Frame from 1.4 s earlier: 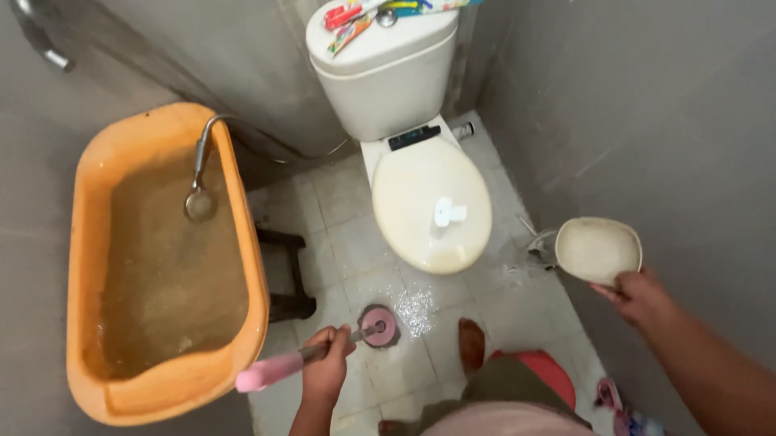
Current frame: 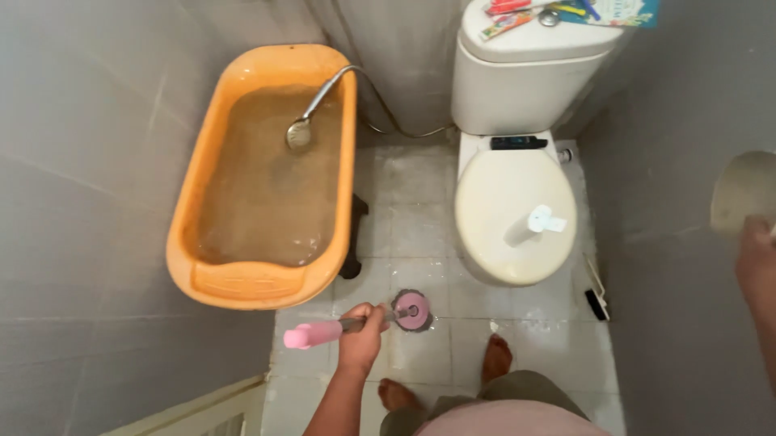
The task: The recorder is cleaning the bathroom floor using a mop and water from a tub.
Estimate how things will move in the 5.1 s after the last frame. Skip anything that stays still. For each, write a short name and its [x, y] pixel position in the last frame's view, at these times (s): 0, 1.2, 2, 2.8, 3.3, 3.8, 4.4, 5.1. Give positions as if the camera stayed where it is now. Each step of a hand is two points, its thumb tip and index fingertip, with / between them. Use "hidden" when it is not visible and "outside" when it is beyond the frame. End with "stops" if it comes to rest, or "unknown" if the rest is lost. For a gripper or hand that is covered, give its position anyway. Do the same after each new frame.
pink-handled spin mop: [370, 321] [289, 340] [286, 333] [358, 318] [414, 264] [446, 262] [425, 273] [348, 327]
cream plastic bowl: [744, 194] [342, 216] [313, 253] [532, 295] [618, 292] [659, 163] [710, 108] [355, 219]
left hand: [380, 305]/[374, 326] [303, 327]/[292, 346] [304, 320]/[292, 336] [384, 311]/[377, 325] [434, 256]/[426, 270] [456, 249]/[448, 265] [442, 260]/[433, 276] [365, 319]/[361, 332]
right hand: [743, 239]/[755, 231] [294, 238]/[299, 203] [298, 243]/[293, 225] [537, 338]/[537, 303] [656, 318]/[655, 297] [689, 159]/[709, 141] [722, 133]/outside [316, 261]/[341, 228]

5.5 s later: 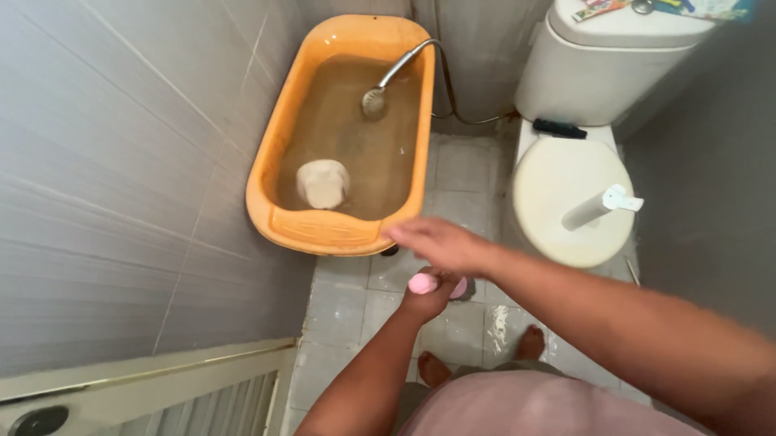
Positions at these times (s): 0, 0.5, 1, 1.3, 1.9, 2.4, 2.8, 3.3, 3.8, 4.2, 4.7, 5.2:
pink-handled spin mop: [436, 285] [508, 268] [549, 235] [543, 215] [499, 165] [521, 156] [515, 178] [528, 197] [503, 176] [546, 243] [529, 230] [543, 236]
left hand: [457, 272]/[451, 273] [514, 282]/[514, 273] [552, 251]/[546, 240] [548, 226]/[543, 222] [515, 184]/[509, 181] [530, 207]/[532, 187] [544, 225]/[541, 223] [569, 247]/[564, 241] [531, 210]/[534, 204] [594, 286]/[595, 275] [572, 269]/[568, 260] [579, 271]/[582, 262]
right hand: [397, 226]/[392, 230] [523, 248]/[538, 286] [579, 234]/[570, 234] [567, 216]/[563, 214] [503, 167]/[501, 170] [548, 203]/[556, 195] [555, 220]/[555, 209] [587, 240]/[576, 226] [555, 210]/[542, 195] [638, 294]/[612, 272] [614, 277]/[588, 253] [628, 295]/[616, 278]

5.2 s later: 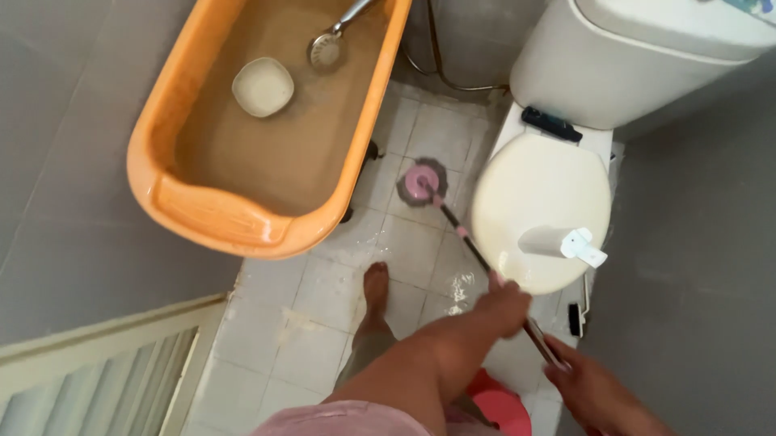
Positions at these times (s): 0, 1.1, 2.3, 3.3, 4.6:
pink-handled spin mop: [487, 269] [480, 192] [471, 133] [493, 117] [541, 111]
left hand: [514, 317]/[522, 305] [485, 226]/[489, 224] [486, 160]/[484, 157] [509, 148]/[509, 147] [550, 154]/[551, 152]
right hand: [549, 368]/[546, 339] [482, 254]/[494, 243] [519, 189]/[512, 164] [542, 158]/[534, 138] [563, 147]/[575, 143]

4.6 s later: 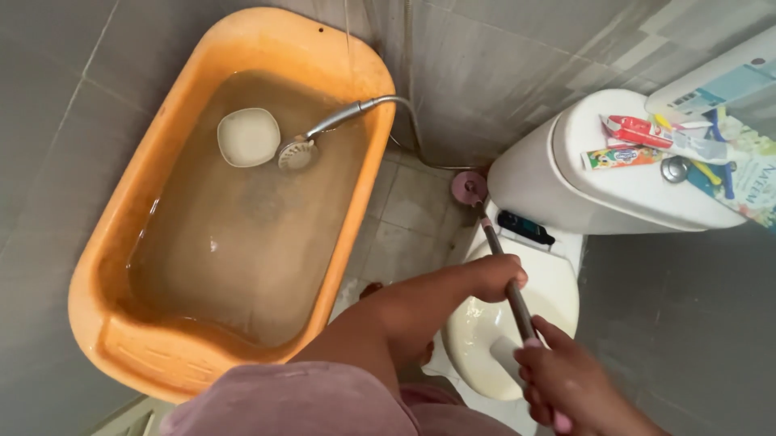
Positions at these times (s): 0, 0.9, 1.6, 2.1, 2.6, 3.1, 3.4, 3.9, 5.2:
pink-handled spin mop: [501, 260] [452, 259] [463, 315] outside [388, 424] outside outside [411, 427] [448, 373]
left hand: [508, 292]/[510, 292] [468, 279]/[470, 279] [498, 348]/[502, 337] [410, 426]/[420, 393] outside outside outside outside outside
right hand: [519, 348]/[532, 324] [490, 342]/[496, 307] [513, 409]/[509, 362] outside outside outside outside outside [471, 415]/[470, 408]

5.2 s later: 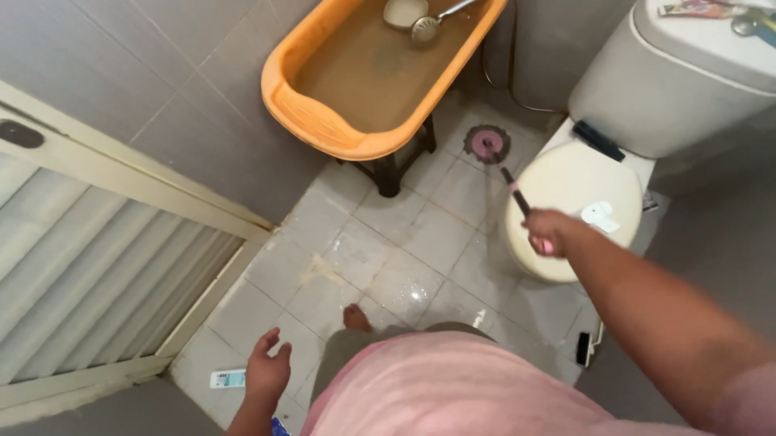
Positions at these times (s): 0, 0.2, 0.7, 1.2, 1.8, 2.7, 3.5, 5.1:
pink-handled spin mop: [514, 189] [516, 240] [455, 298] [457, 311] [470, 237] [466, 257] [470, 299] [446, 375]
left hand: [289, 344]/[278, 329] [291, 334]/[282, 319] [295, 274]/[294, 260] [290, 267]/[293, 254] [289, 256]/[293, 244] [291, 250]/[298, 238] [292, 251]/[298, 240] [297, 265]/[307, 254]
right hand: [527, 225]/[526, 228] [544, 300]/[540, 280] [504, 371]/[506, 346] [487, 404]/[497, 384] [461, 283]/[465, 277] [459, 313]/[461, 311] [478, 376]/[495, 363] outside

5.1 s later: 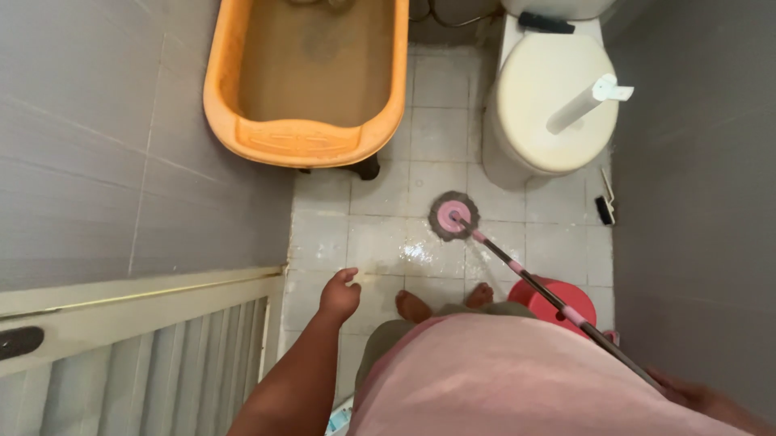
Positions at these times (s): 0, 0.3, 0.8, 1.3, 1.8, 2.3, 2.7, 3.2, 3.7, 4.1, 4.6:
pink-handled spin mop: [546, 294] [518, 224] [556, 239] [574, 256] [514, 199] [483, 231] [541, 289] [572, 330] [609, 332] [635, 307] [685, 293]
left hand: [356, 286]/[355, 270] [364, 284]/[362, 270] [409, 281]/[405, 264] [437, 277]/[432, 258] [466, 255]/[472, 234] [484, 278]/[495, 272] [532, 333]/[536, 325] [591, 365]/[589, 355] [634, 367]/[620, 355] [653, 341]/[633, 326] [704, 317]/[682, 305]
right hand: [668, 411]/[654, 384] [575, 271]/[568, 260] [629, 292]/[618, 279] [647, 314]/[633, 300] [536, 247]/[527, 249] [503, 283]/[488, 276] [606, 366]/[580, 333] outside/[643, 418] [649, 435]/[645, 405] [627, 413]/[639, 409] [687, 386]/[710, 392]

